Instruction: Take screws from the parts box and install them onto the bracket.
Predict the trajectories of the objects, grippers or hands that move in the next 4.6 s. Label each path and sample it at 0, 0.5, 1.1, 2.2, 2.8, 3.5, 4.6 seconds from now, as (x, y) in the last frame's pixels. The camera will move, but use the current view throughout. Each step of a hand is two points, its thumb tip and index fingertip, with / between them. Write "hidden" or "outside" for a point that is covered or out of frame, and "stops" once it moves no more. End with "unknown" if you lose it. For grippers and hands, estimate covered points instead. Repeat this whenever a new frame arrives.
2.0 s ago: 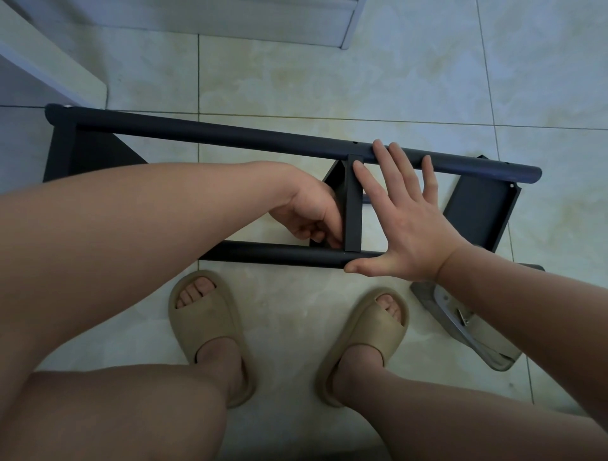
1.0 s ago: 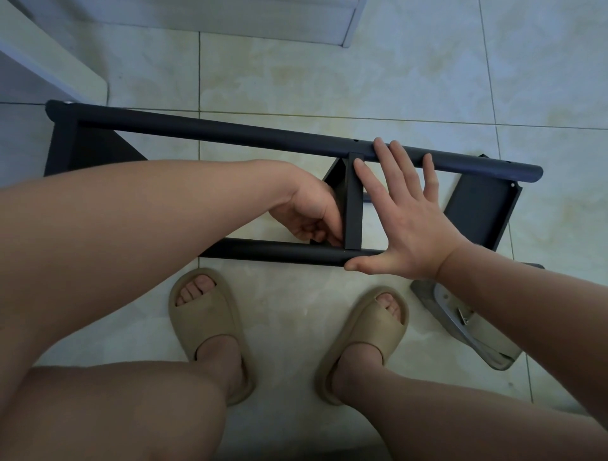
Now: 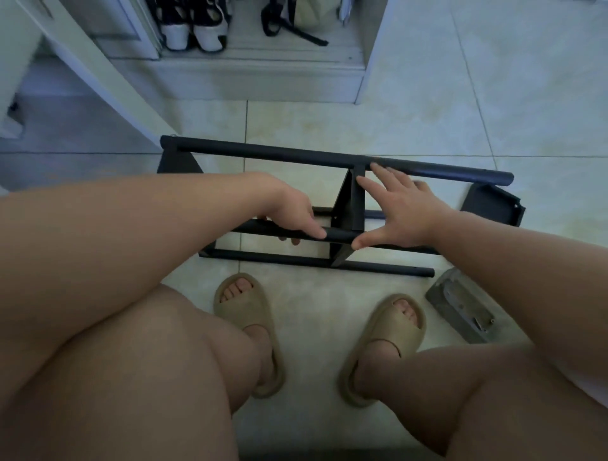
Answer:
black metal shelf rack: (348, 214) (349, 211) (334, 188) (330, 179) stops
left hand: (327, 233)/(302, 241) (299, 203)/(302, 200) (283, 125)/(295, 116) (341, 202)/(332, 216) (337, 205)/(328, 214) (338, 203)/(333, 210) (335, 205)/(329, 214)
right hand: (350, 243)/(359, 174) (385, 225)/(387, 185) (352, 129)/(359, 104) (355, 228)/(355, 212) (352, 220)/(357, 221) stops

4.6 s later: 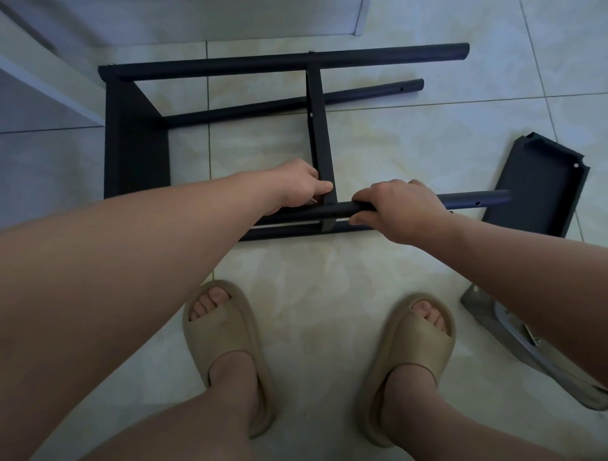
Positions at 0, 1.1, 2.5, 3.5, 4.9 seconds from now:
silver screw: hidden hidden (493, 268) (340, 220) (336, 224)
left hand: (331, 186)/(323, 200) (530, 297)/(521, 257) (431, 243)/(425, 244) (330, 187)/(324, 207) (332, 195)/(321, 213)
right hand: (351, 208)/(362, 212) (587, 346)/(577, 305) (503, 276)/(479, 259) (345, 231)/(344, 225) (336, 226)/(334, 223)

